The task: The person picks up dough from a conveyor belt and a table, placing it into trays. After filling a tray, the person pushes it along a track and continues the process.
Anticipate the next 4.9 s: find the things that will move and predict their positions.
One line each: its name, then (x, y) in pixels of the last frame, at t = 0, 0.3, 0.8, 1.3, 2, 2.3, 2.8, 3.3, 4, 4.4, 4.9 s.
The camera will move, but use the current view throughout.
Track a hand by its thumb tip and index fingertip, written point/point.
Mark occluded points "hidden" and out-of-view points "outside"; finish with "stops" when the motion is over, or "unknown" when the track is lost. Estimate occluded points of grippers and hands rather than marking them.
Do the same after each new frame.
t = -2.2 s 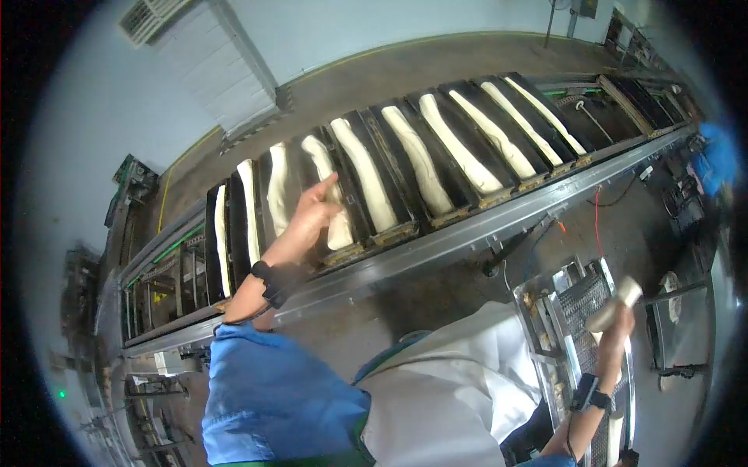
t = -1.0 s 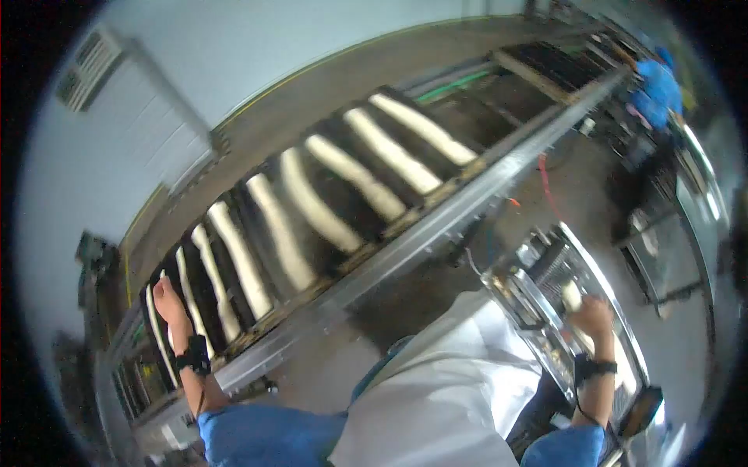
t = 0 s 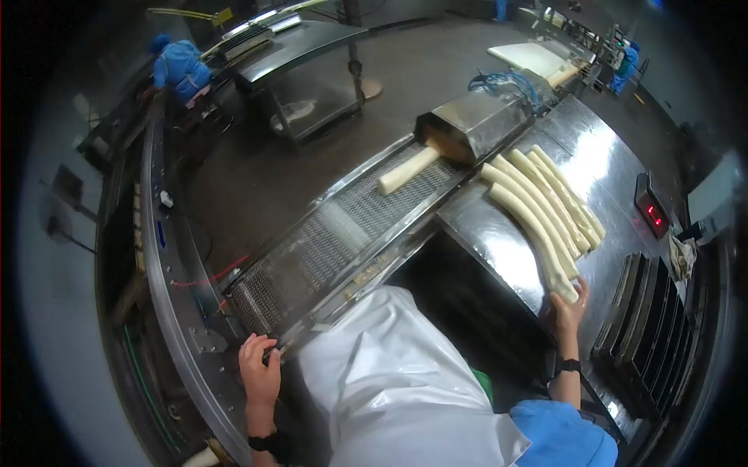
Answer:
dough log: (535, 212) (535, 212) (535, 212) (535, 212) (535, 212) (509, 235) (304, 353) hidden hidden hidden hidden
dough log: (535, 233) (514, 215) (506, 224) (506, 224) (506, 224) (501, 223) (351, 303) hidden hidden hidden hidden
dough log: (545, 203) (545, 203) (545, 203) (545, 203) (545, 203) (523, 221) (315, 329) (133, 449) outside hidden hidden
dough log: (409, 169) (409, 169) (409, 169) (386, 205) (196, 337) hidden hidden hidden hidden hidden hidden
dough log: hidden hidden hidden hidden (427, 176) (427, 176) hidden hidden (358, 240) (120, 417) hidden
left hand: (273, 354)/(270, 346) (290, 357)/(287, 348) (327, 290)/(326, 276) (337, 262)/(330, 244) (204, 302)/(219, 296) (141, 400)/(138, 386) outside/(179, 461) outside outside outside outside
right hand: (554, 293)/(575, 277) (542, 263)/(567, 227) (536, 269)/(549, 229) (523, 301)/(530, 260) (522, 282)/(525, 265) (517, 279)/(525, 252) (398, 222)/(388, 202) (111, 365)/(101, 345) (325, 264)/(317, 249) (86, 302)/(99, 282) (185, 381)/(164, 347)

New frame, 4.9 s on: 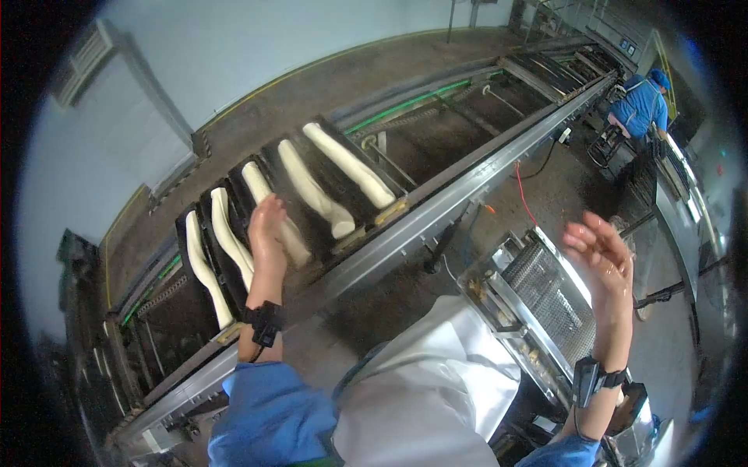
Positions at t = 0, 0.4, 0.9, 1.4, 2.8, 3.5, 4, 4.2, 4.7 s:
dough log: hidden hidden (614, 370) (632, 388) outside stops
dough log: hidden hidden hidden hidden (615, 385) (611, 374) (588, 438) outside outside
left hand: (265, 206)/(273, 196) (288, 209)/(303, 207) (336, 204)/(340, 196) (453, 216)/(464, 211) (460, 214)/(467, 208) (467, 218)/(468, 213) stops
right hand: (592, 257)/(588, 216) (587, 284)/(586, 266) (576, 343)/(585, 330) (604, 396)/(610, 391) (580, 446)/(590, 452) (587, 349)/(594, 339) outside outside outside

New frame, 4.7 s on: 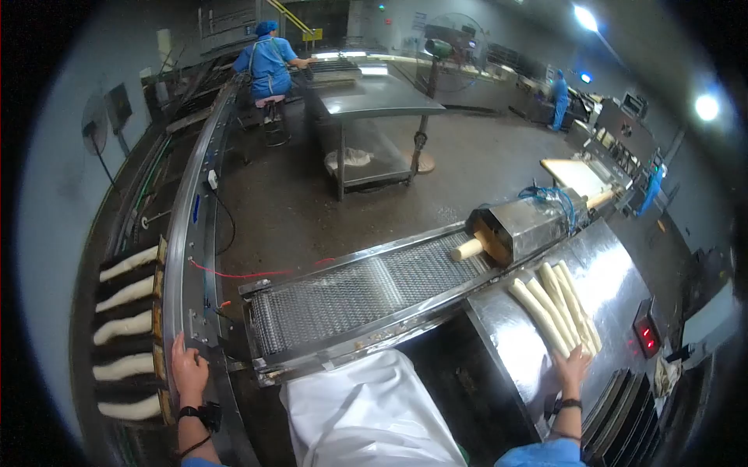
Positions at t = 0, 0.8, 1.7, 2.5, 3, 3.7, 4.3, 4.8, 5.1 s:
dough log: (539, 316) (540, 314) (524, 327) (536, 316) stops
thin dough log: (581, 304) (581, 304) (581, 304) (606, 270) (617, 285) stops
dough log: (470, 249) (470, 249) (470, 249) (430, 286) (395, 299) (330, 312) (389, 262) (356, 268) (337, 278)
dough log: hidden hidden hidden (534, 254) (534, 254) (534, 254) (406, 272) (379, 277) (361, 287)
left hand: (197, 361)/(196, 357) (206, 388)/(204, 385) (212, 374)/(209, 364) (314, 321)/(310, 297) (287, 329)/(282, 326) (282, 323)/(284, 321) (355, 284)/(350, 268) (310, 310)/(309, 300) (294, 316)/(290, 305)
right hand: (554, 357)/(584, 346) (558, 333)/(580, 303) (531, 337)/(533, 324) (629, 267)/(620, 267) (579, 314)/(595, 307) (535, 366)/(549, 337) (539, 361)/(552, 339) (538, 364)/(550, 338) (532, 364)/(548, 338)

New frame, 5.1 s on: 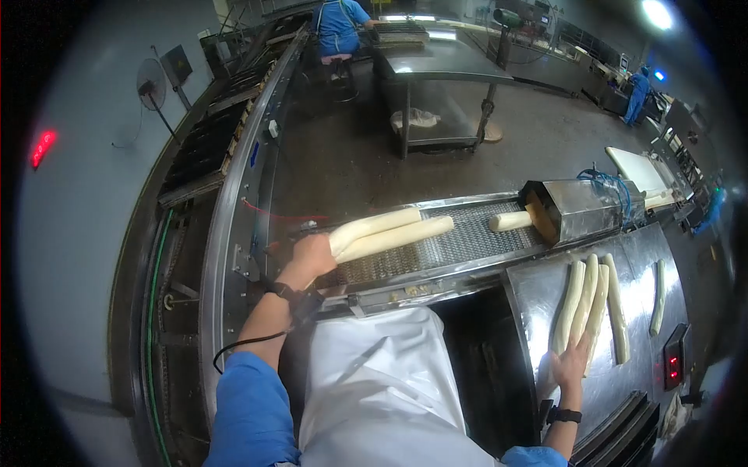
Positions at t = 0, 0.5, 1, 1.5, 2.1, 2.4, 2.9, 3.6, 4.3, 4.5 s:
dough log: (584, 301) (584, 301) (587, 298) (561, 294) (62, 221) (90, 283) stops
dough log: (569, 305) (569, 305) (571, 299) (541, 304) (179, 121) (161, 244) (161, 244) (161, 244) (148, 363) (154, 382)
dough log: (372, 225) (384, 294) (150, 228) (130, 265) (158, 292) (141, 316) (136, 344) (128, 431) stops
dough log: (395, 238) (415, 298) (164, 203) (117, 290) (117, 290) (117, 290) (117, 290) (138, 352) (142, 410) (142, 410)
dough log: (511, 221) (511, 221) (511, 221) (511, 221) (511, 221) (511, 221) (285, 253) (132, 311) stops
dough log: hidden hidden hidden hidden hidden hidden (429, 244) (418, 235) (410, 229) (389, 249)
left hand: (330, 259)/(329, 249) (400, 296)/(418, 276) (204, 183)/(217, 172) (170, 234)/(179, 231) (142, 304)/(144, 299) (147, 293)/(145, 293) (138, 321)/(139, 324) (142, 335)/(137, 351) (140, 344)/(127, 340) (146, 365)/(137, 371)
right hand: (553, 356)/(576, 332) (550, 349)/(572, 329) (557, 346)/(574, 331) (541, 302)/(542, 291) (162, 72)/(172, 70) (252, 219)/(246, 200) (286, 245)/(290, 229) (227, 200)/(227, 174) (391, 246)/(382, 227) (376, 260)/(370, 242)

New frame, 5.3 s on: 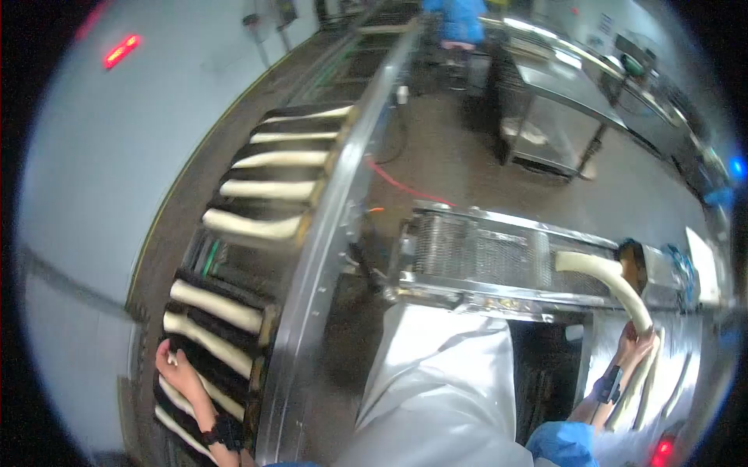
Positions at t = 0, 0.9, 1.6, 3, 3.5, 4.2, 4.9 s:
dough log: (614, 280) (637, 353) stops
dough log: hidden (589, 264) (613, 329) (624, 361) stops
dough log: hidden hidden hidden (562, 257) (562, 257) (562, 257) (480, 248)
dough log: (641, 378) (641, 378) (641, 378) (659, 359) (648, 365) stops
left hand: (180, 354)/(167, 343) (346, 245)/(348, 243) (345, 247)/(348, 242) (350, 277)/(348, 266) (343, 259)/(346, 246) (406, 252)/(405, 230) (480, 272)/(486, 249)
right hand: (635, 320)/(646, 321) (559, 272)/(565, 256) (639, 373)/(639, 371) (641, 368)/(649, 371) (624, 377)/(632, 379) (621, 367)/(643, 367) (604, 416)/(620, 421)

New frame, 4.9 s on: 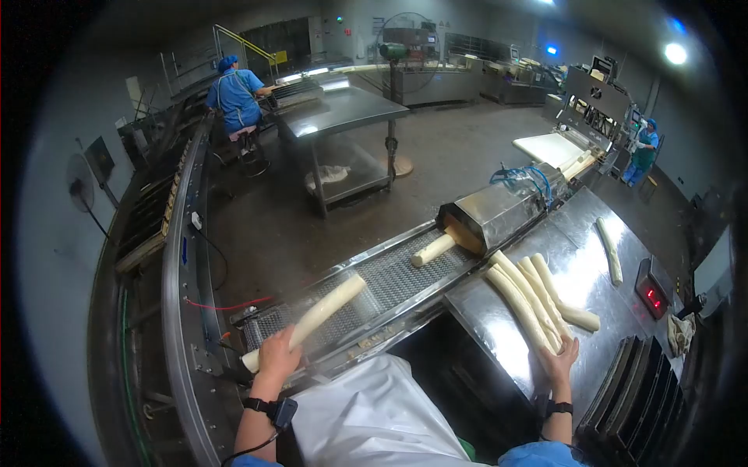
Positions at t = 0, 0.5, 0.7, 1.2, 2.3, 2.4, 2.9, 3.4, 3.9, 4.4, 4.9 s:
dough log: (527, 294) (527, 294) (527, 294) (527, 294) (527, 294) (527, 294) (527, 294) (509, 290) (218, 324) (115, 403) (115, 403)
dough log: (519, 308) (519, 308) (519, 308) (519, 308) (519, 308) (519, 308) (519, 308) (500, 298) (232, 350) (129, 431) (129, 431)
dough log: (313, 318) (297, 346) (279, 354) (294, 291) (121, 357) (121, 357) (121, 357) (132, 422) (154, 453) outside outside
dough log: (434, 249) (434, 249) (434, 249) (434, 249) (321, 313) (318, 326) (218, 332) (133, 388) stops
dough log: hidden hidden hidden hidden (339, 307) (339, 307) (339, 307) (339, 307) (339, 307) (339, 307) (219, 331)
left hand: (300, 348)/(292, 328) (263, 384)/(251, 369) (261, 385)/(260, 378) (242, 325)/(260, 308) (310, 344)/(305, 323) (310, 354)/(307, 332) (203, 332)/(214, 326) (130, 393)/(136, 396) (153, 434)/(153, 435) (157, 451)/(144, 447) (160, 445)/(149, 438)
right hand: (542, 351)/(565, 337) (533, 346)/(555, 313) (534, 346)/(547, 310) (537, 342)/(543, 314) (532, 337)/(542, 311) (531, 338)/(540, 314) (524, 337)/(539, 320) (511, 334)/(519, 320) (296, 256)/(307, 248) (208, 312)/(204, 308) (227, 315)/(225, 305)

